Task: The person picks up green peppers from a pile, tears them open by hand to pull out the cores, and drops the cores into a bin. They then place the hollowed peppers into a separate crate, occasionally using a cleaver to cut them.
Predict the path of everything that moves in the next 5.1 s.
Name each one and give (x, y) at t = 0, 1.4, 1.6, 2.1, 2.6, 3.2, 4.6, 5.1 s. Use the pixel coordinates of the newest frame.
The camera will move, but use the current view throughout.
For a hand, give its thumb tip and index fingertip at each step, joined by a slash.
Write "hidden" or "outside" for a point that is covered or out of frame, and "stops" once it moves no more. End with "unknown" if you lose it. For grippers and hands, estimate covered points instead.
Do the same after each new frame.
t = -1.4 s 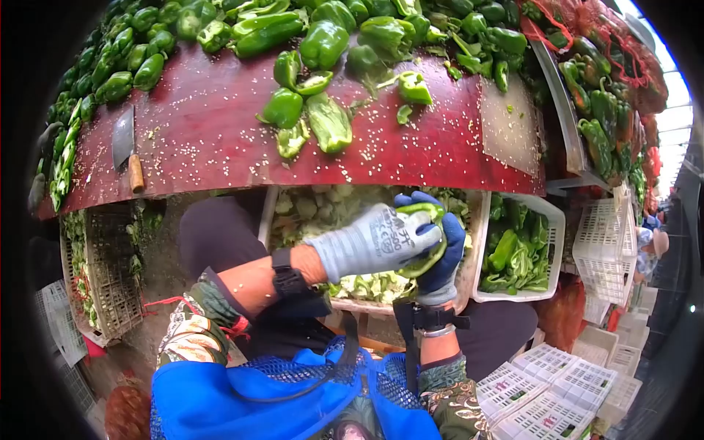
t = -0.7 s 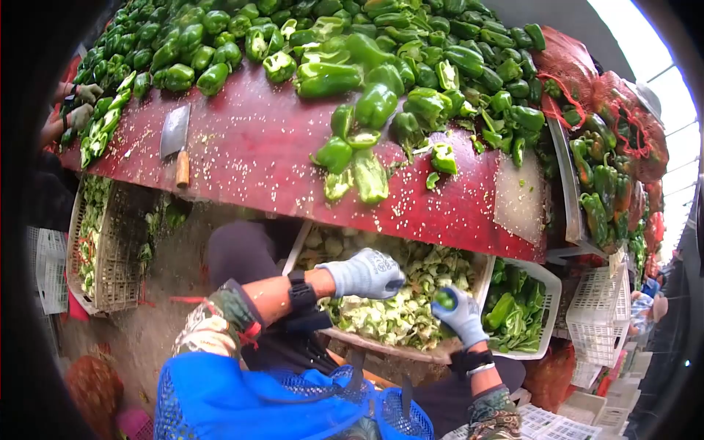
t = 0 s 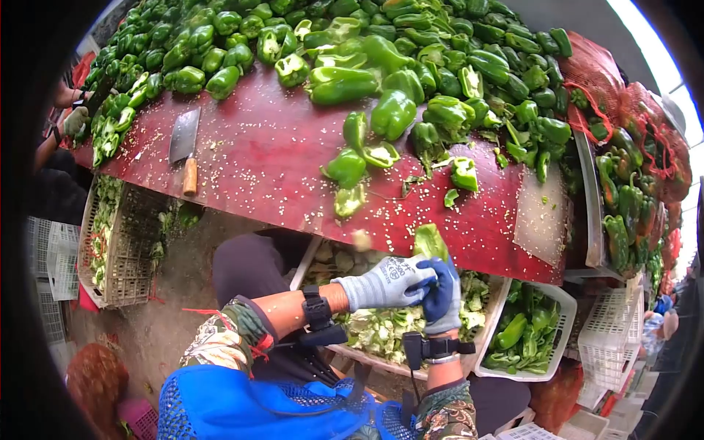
cut green pepper with white core: (464, 174) (464, 174) (464, 174) (487, 224) (464, 270) (453, 277) (467, 302) (489, 249)
left hand: (422, 292)/(430, 276) (421, 268)/(425, 257) (431, 274)/(432, 256) (450, 241)/(450, 210) (442, 306)/(470, 298) (427, 302)/(456, 287) (429, 294)/(432, 275) (425, 261)/(423, 247)
right hand: (435, 271)/(436, 254) (509, 331)/(517, 320) (498, 230)/(514, 216) (516, 218)/(492, 205) (499, 282)/(476, 257) (476, 279)/(467, 263) (486, 309)/(489, 294) (499, 255)/(506, 242)

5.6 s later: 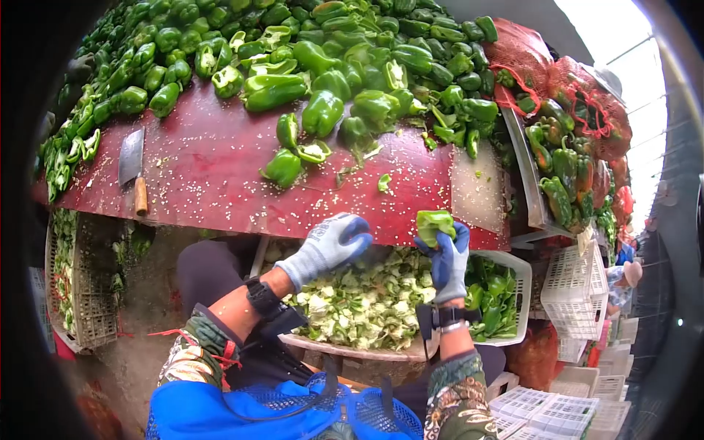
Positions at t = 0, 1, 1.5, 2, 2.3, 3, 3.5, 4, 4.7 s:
glossy green pepper half: (283, 167) (327, 196) (352, 225) (374, 250) (386, 263) (400, 285) (397, 287) (393, 291) (410, 272)
left hand: (367, 240)/(364, 229) (311, 179)/(330, 181) (363, 231)/(354, 219) (387, 280)/(384, 260) (387, 273)/(375, 253) (412, 293)/(395, 279) (395, 303)/(399, 274) (387, 304)/(392, 281) (404, 287)/(407, 266)
right hand: (440, 233)/(447, 224) (359, 199)/(351, 186) (372, 236)/(361, 228) (390, 251)/(382, 244) (392, 261)/(382, 252) (382, 290)/(401, 260) (401, 279)/(400, 261) (402, 275)/(393, 266) (437, 261)/(422, 259)

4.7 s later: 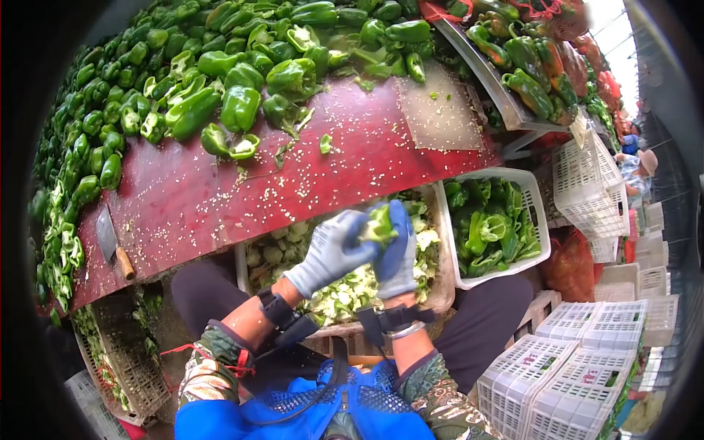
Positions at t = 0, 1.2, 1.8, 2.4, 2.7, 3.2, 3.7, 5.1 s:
small open green pepper half: (244, 146) (244, 146) (244, 146) (251, 158) (314, 196) (348, 225) hidden hidden
small green pepper half with core: (215, 140) (215, 140) (215, 140) (215, 140) (215, 140) (215, 140) (215, 140) (345, 214)
left hand: (372, 246)/(367, 222) (354, 256)/(351, 241) (283, 178)/(272, 148) (247, 163)/(251, 147) (306, 216)/(304, 179) (341, 236)/(332, 205) (346, 248)/(343, 233) (340, 230)/(338, 203)
right hand: (400, 204)/(384, 208) (388, 204)/(378, 206) (491, 213)/(503, 202) (335, 195)/(323, 188) (320, 168)/(310, 156) (336, 223)/(329, 189) (345, 224)/(332, 227) (351, 205)/(340, 193)

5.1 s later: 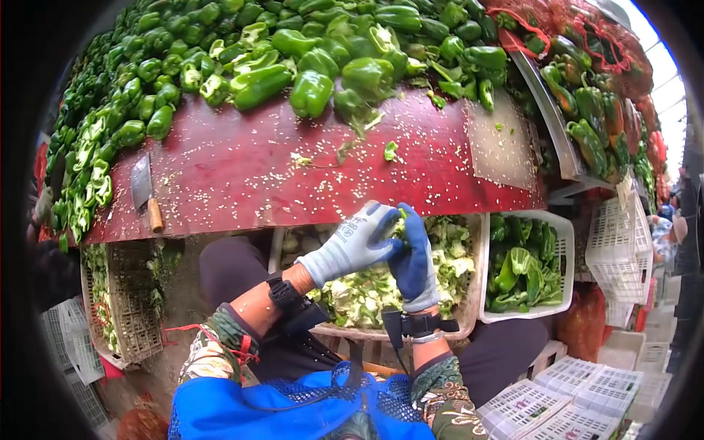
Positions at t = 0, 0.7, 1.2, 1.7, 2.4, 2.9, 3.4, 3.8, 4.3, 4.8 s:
small green pepper half with core: (399, 227) (400, 251) (401, 265) (402, 271) (415, 257) (409, 266) (432, 266) hidden hidden hidden
large glossy green pepper: (311, 93) (311, 93) (311, 93) (311, 93) (311, 93) (311, 93) (311, 93) (311, 93) (313, 88) (411, 204)
left hand: (393, 242)/(397, 215) (400, 254)/(406, 231) (408, 302)/(415, 282) (399, 291)/(411, 271) (400, 281)/(411, 258) (402, 285)/(404, 264) (397, 227)/(406, 221) (357, 211)/(350, 187) (349, 189)/(337, 171) (403, 225)/(419, 168)
right hand: (411, 220)/(400, 206) (413, 226)/(396, 225) (418, 245)/(402, 246) (410, 267)/(411, 254) (416, 251)/(408, 236) (411, 257)/(406, 246) (451, 245)/(442, 244) (512, 196)/(515, 188) (296, 98)/(313, 64) (435, 191)/(409, 175)

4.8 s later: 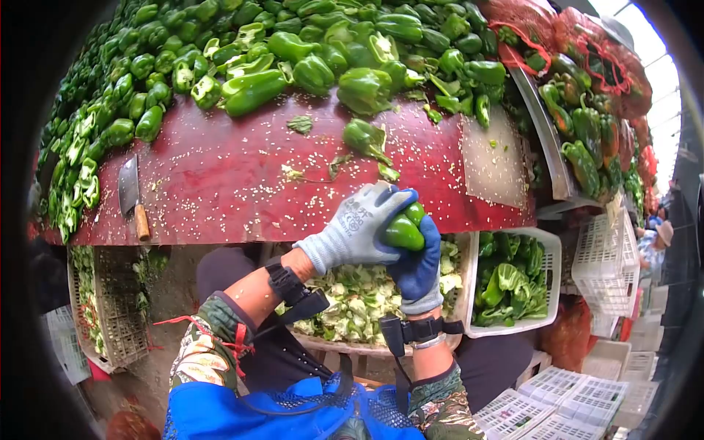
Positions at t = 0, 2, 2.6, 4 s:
large glossy green pepper: (404, 227) hidden (450, 290) (413, 300)
left hand: (395, 249)/(415, 192) (406, 312)/(404, 294) (420, 318)/(434, 291) (412, 261)/(417, 242)
right hand: (430, 216)/(404, 198) (404, 334)/(399, 315) (499, 296)/(458, 265) (423, 295)/(426, 279)

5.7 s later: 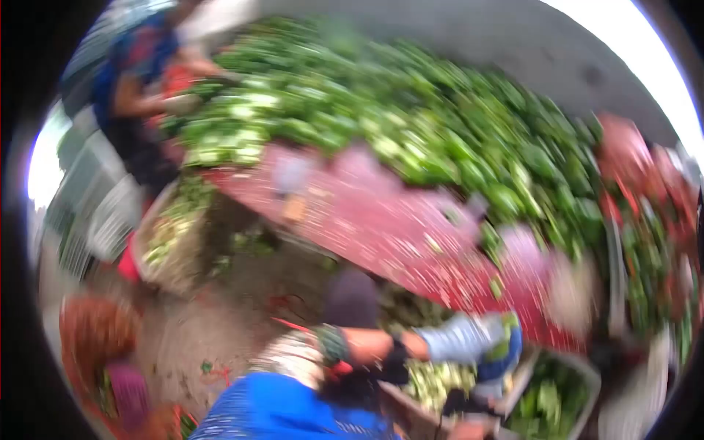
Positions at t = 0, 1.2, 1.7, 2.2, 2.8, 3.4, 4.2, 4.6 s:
large open green pepper half: (503, 335) (482, 348) (510, 360) (533, 382) hidden hidden hidden hidden
ragged dark green pepper piece: (491, 242) (491, 242) (491, 242) (491, 242) (489, 233) (515, 333) (481, 344) (482, 346)
left hand: (487, 354)/(508, 325) (483, 347)/(481, 343) (486, 365)/(497, 350) (474, 288)/(474, 272) (476, 294)/(480, 278) (494, 319)/(507, 298) (476, 331)/(483, 345) (475, 327)/(485, 344)
right hand: (501, 334)/(500, 323) (484, 344)/(485, 331) (537, 359)/(522, 340) (520, 388)/(543, 367) (483, 240)/(495, 225) (529, 324)/(507, 314) (510, 369)/(487, 365) (495, 369)/(491, 358)

